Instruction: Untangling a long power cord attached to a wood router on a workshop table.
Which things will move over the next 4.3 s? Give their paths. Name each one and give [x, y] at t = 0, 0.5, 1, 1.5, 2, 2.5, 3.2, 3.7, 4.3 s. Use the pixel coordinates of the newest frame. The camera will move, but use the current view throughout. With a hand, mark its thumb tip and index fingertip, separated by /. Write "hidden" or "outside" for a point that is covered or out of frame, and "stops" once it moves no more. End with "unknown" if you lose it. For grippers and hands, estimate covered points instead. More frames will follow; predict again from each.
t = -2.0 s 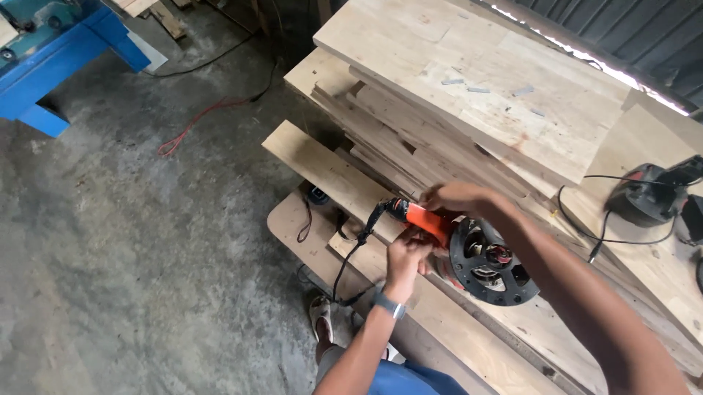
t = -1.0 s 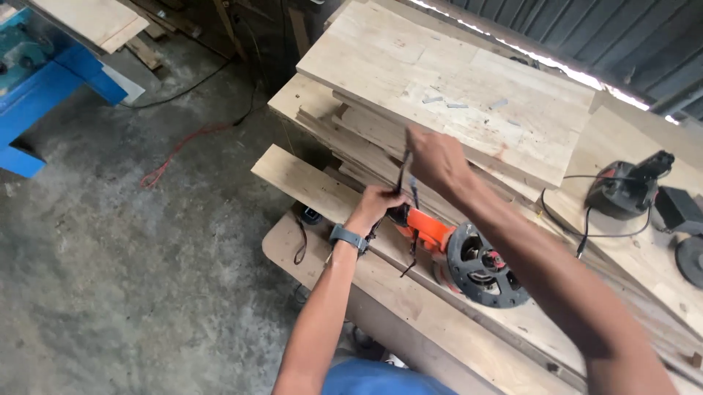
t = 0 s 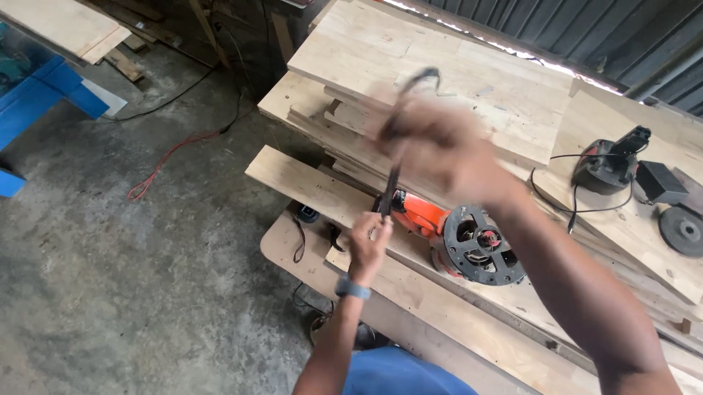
long black rubber strap: [393, 176] [402, 264] [390, 268] [386, 213] [412, 233] [377, 282] [388, 270] [398, 249] [411, 174]
left hand: [387, 220]/[387, 233] [420, 319]/[423, 302] [371, 310]/[370, 307] [391, 220]/[375, 211] [423, 244]/[427, 248] [424, 234]/[424, 242] [405, 159]/[413, 153] [403, 160]/[409, 161] [389, 180]/[390, 189]
right hand: [390, 146]/[374, 144] [431, 179]/[419, 144] [399, 210]/[414, 218] [396, 222]/[414, 216] [397, 214]/[414, 216] [430, 200]/[427, 205] [425, 181]/[424, 179] [409, 144]/[407, 130] [429, 171]/[427, 165]

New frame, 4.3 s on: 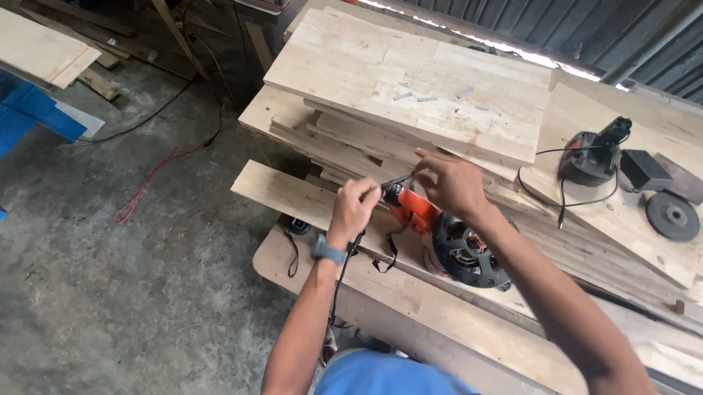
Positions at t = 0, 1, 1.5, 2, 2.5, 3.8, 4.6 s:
long black rubber strap: [400, 182] [388, 241] [353, 259] [398, 284] [417, 324] [381, 331] [329, 232]
left hand: [378, 191]/[380, 199] [359, 194]/[370, 202] [380, 186]/[391, 188] [392, 195]/[410, 184] [393, 204]/[414, 186] [400, 209]/[411, 211] [296, 225]/[308, 217]
right hand: [418, 179]/[415, 173] [369, 218]/[370, 216] [325, 351]/[329, 313] [405, 389]/outside outside/[433, 387] [403, 250]/[412, 209] [404, 235]/[415, 217]

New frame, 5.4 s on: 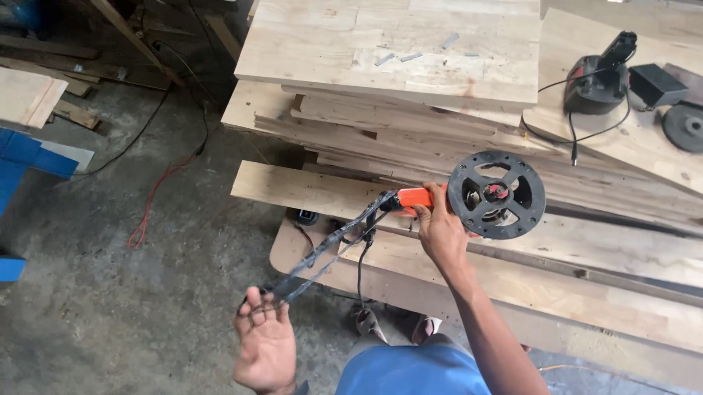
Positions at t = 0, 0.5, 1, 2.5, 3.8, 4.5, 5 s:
long black rubber strap: [319, 252] [340, 280] [360, 306] [394, 242] [344, 295] [369, 256] [383, 234]
right hand: [418, 204]/[427, 187] [409, 203]/[419, 185] [369, 235]/[387, 235] [429, 191]/[423, 192] [426, 192]/[419, 196] [429, 192]/[421, 202] [383, 214]/[379, 227]

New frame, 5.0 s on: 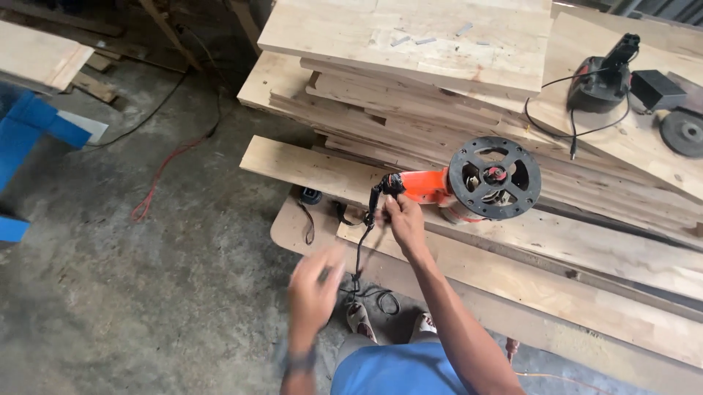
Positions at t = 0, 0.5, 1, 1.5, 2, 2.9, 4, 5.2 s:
long black rubber strap: [384, 214] [400, 259] [495, 310] [606, 369] [482, 284] [229, 201] [259, 161] [259, 161]
left hand: [343, 261]/[346, 247] [413, 184]/[409, 174] [415, 186]/[410, 182] [553, 360]/[561, 287] [332, 279]/[338, 271] [169, 112]/[207, 132] [385, 240]/[383, 222] [351, 243]/[352, 253]
right hand: [386, 195]/[381, 207] [408, 219]/[406, 226] [595, 310]/[564, 274] [697, 349]/[676, 295] outside/[698, 275] [426, 239]/[410, 230] [387, 233]/[386, 226] [370, 209]/[366, 220]

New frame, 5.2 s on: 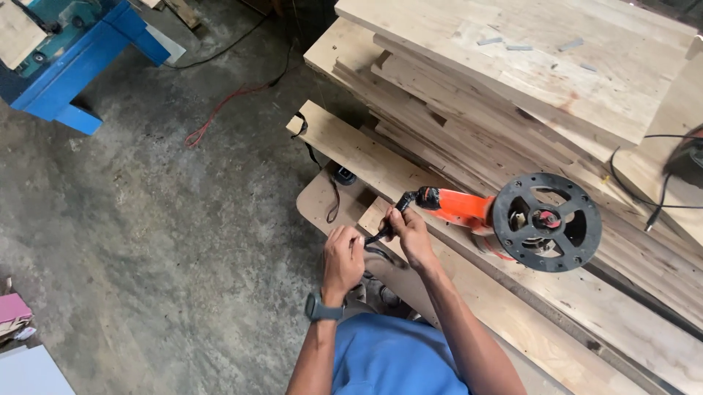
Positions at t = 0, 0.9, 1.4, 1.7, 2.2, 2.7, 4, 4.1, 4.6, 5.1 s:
black power cord: [378, 236] [377, 224] [366, 203] [364, 207] [369, 200] [367, 214] [383, 207] [382, 209] [372, 213] [380, 204]
short black rubber strip: [387, 234] [374, 241] [367, 245] [401, 251] [365, 150] [372, 170] [370, 187] [371, 190] [381, 206] [362, 198]
left hand: [360, 237]/[358, 246] [364, 215]/[375, 212] [345, 210]/[354, 190] [346, 212]/[367, 202] [359, 198]/[354, 196] [359, 210]/[356, 210] [371, 209]/[377, 204] [375, 211]/[379, 203] [379, 215]/[384, 203] [370, 202]/[373, 190]
right hand: [391, 209]/[384, 217] [377, 225]/[376, 227] [354, 229]/[355, 239] [371, 196]/[385, 208] [413, 74]/[367, 67] [393, 208]/[398, 192] [380, 186]/[377, 185] [381, 182]/[378, 180] [382, 190]/[384, 194] [389, 207]/[385, 216]

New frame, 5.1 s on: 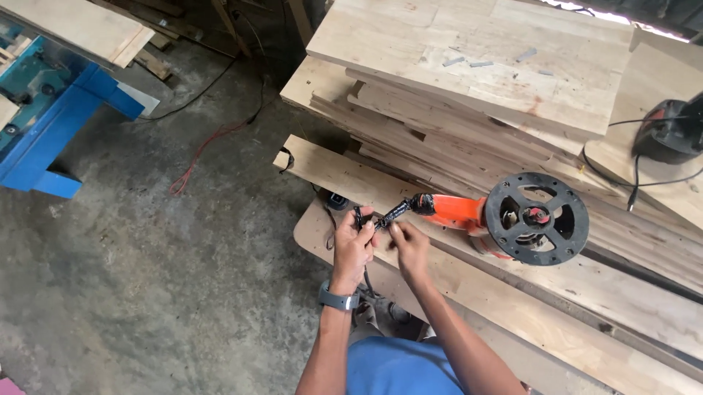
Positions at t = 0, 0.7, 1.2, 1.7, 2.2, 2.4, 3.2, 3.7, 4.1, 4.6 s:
black power cord: [381, 223] [387, 223] [380, 218] [382, 221] [387, 224] [385, 221] [392, 224] [388, 218] [378, 207] [387, 207]
short black rubber strip: [362, 219] [384, 203] [393, 213] [390, 221] [379, 227] [377, 221] [383, 222] [377, 221] [394, 217] [380, 197]
left hand: [371, 223]/[372, 211] [379, 231]/[385, 213] [375, 226]/[379, 211] [373, 224]/[383, 217] [384, 229]/[388, 217] [376, 223]/[384, 215] [384, 228]/[392, 221] [383, 228]/[386, 213] [364, 214]/[371, 210] [370, 219]/[384, 221]
right hand: [390, 225]/[387, 233] [413, 237]/[409, 245] [407, 200]/[405, 220] [403, 211]/[393, 218] [392, 210]/[382, 213] [398, 203]/[385, 209] [409, 202]/[392, 209] [414, 199]/[384, 207] [409, 223]/[401, 230] [375, 182]/[371, 187]

